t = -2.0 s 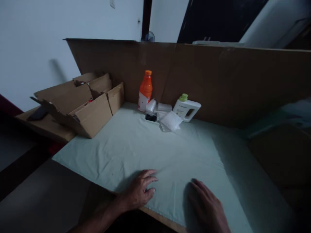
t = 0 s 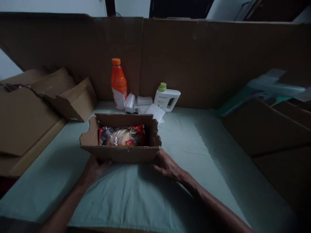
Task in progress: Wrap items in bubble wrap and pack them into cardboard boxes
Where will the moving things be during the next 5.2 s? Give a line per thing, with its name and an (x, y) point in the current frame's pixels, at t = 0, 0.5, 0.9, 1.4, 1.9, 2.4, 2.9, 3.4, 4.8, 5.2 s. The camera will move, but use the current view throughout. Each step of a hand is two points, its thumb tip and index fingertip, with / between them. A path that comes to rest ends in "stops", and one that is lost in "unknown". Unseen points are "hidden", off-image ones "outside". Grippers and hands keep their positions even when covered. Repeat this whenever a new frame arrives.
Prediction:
cardboard box with clear snack bag: (121, 139) (117, 141) (117, 140) (118, 139) (119, 140) (138, 121) (143, 115) stops
small bubble wrap square: (155, 113) (155, 115) (169, 121) stops
bubble wrap strip: hidden hidden (157, 119) (154, 115) (187, 121) (187, 121) (187, 121) (187, 121) (193, 120) (214, 154)
left hand: (111, 159)/(106, 150) (111, 160)/(107, 152) (111, 160)/(105, 151) (111, 159)/(104, 150) (110, 160)/(105, 151) (125, 138)/(121, 128) (130, 130)/(126, 119) (126, 139)/(117, 124) (125, 175)/(128, 165) (133, 178)/(129, 159)
right hand: (151, 164)/(147, 147) (164, 107)/(164, 106) (199, 128)/(200, 129) (156, 129)/(155, 123) (175, 138)/(174, 129) (153, 139)/(154, 127) (156, 132)/(157, 121) (169, 138)/(169, 129) (197, 120)/(194, 121) (228, 160)/(218, 152)

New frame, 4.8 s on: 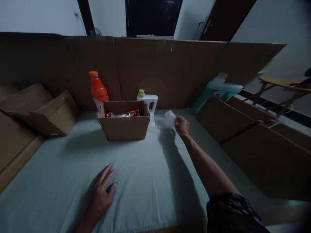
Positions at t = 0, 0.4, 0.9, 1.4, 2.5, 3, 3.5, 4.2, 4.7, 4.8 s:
cardboard box with clear snack bag: (125, 122) (125, 122) (125, 122) (125, 122) (125, 122) (125, 122) (125, 120) (122, 130) stops
bubble wrap strip: (170, 118) (179, 144) (125, 186) (117, 193) (123, 179) (126, 180) (126, 180) (126, 180) (122, 180) (125, 179)
left hand: (113, 181)/(116, 170) (120, 182)/(116, 164) (115, 196)/(116, 187) (107, 206)/(109, 199) (121, 182)/(123, 165) (99, 191)/(99, 172) (113, 136)/(106, 125) (107, 160)/(98, 146) (110, 196)/(113, 182) (98, 197)/(101, 182)
right hand: (173, 118)/(172, 119) (190, 147)/(185, 143) (159, 172)/(153, 166) (138, 184)/(138, 173) (132, 174)/(128, 162) (167, 168)/(167, 157) (141, 137)/(143, 128) (147, 148)/(147, 137) (148, 178)/(143, 168) (161, 171)/(158, 163)

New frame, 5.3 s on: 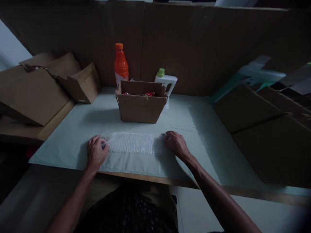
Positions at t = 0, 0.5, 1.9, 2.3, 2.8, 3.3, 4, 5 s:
bubble wrap strip: (134, 143) (140, 156) (136, 151) (135, 151) (138, 150) (141, 150) stops
left hand: (106, 143)/(105, 142) (115, 132)/(116, 123) (128, 164)/(131, 151) (133, 175)/(134, 160) (130, 174)/(132, 161) (130, 166)/(132, 155) (132, 162)/(135, 154) (127, 160)/(124, 149)
right hand: (167, 139)/(165, 139) (169, 172)/(161, 168) (147, 177)/(143, 172) (147, 171)/(141, 170) (145, 173)/(141, 169) (147, 167)/(144, 160) (145, 168)/(143, 161) (145, 157)/(144, 151)

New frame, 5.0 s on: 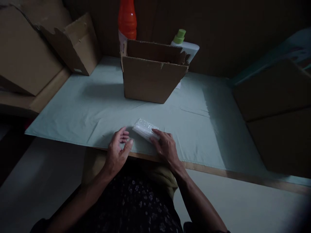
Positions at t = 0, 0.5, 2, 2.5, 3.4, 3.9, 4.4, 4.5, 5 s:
cardboard box with clear snack bag: (152, 73) (152, 73) (143, 112) (146, 104) (145, 107) (177, 107) (160, 112) (167, 113) (253, 94)
bubble wrap strip: (146, 130) (141, 143) (209, 113) (149, 85) (205, 122) (205, 122) (205, 122) hidden hidden
left hand: (132, 139)/(128, 128) (139, 143)/(139, 140) (114, 129)/(128, 128) (118, 119)/(130, 119) (122, 123)/(113, 105) (144, 119)/(136, 99) (145, 122)/(141, 107) (153, 120)/(146, 103) (162, 125)/(157, 107)
right hand: (151, 138)/(149, 131) (148, 150)/(150, 134) (232, 125)/(227, 112) (139, 79)/(159, 87) (169, 130)/(172, 121) (185, 132)/(189, 130) (175, 144)/(193, 118) (180, 140)/(202, 119) (245, 107)/(285, 108)

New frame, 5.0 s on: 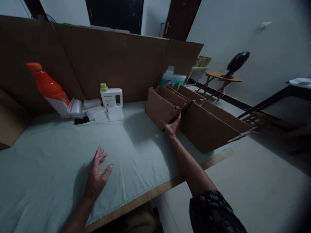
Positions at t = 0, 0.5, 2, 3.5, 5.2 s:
cardboard box with red packets: (11, 120) (11, 120) (11, 120) (57, 165) hidden
bubble wrap strip: (75, 107) (75, 107) (75, 107) (75, 107) (77, 96)
left hand: (111, 163)/(100, 147) (113, 166)/(110, 151) (100, 158)/(101, 149) outside unknown
right hand: (162, 118)/(178, 112) (159, 129)/(161, 123) (106, 133)/(105, 130) (102, 136)/(100, 133) (87, 84)/(87, 86)

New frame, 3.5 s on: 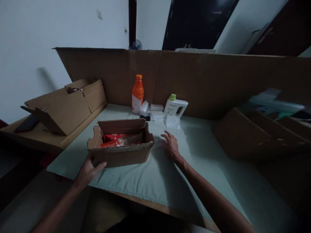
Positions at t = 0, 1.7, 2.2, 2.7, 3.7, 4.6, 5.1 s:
cardboard box with red packets: (121, 144) hidden hidden (148, 140) (156, 131) stops
bubble wrap strip: (144, 107) (154, 102) (205, 161) (209, 159) (209, 166) (157, 172) (155, 168)
right hand: (161, 139)/(159, 136) (167, 95)/(165, 96) (240, 179)/(234, 176) (171, 160)/(172, 147) (199, 163)/(194, 163) (164, 183)/(159, 179) (170, 149)/(169, 143)

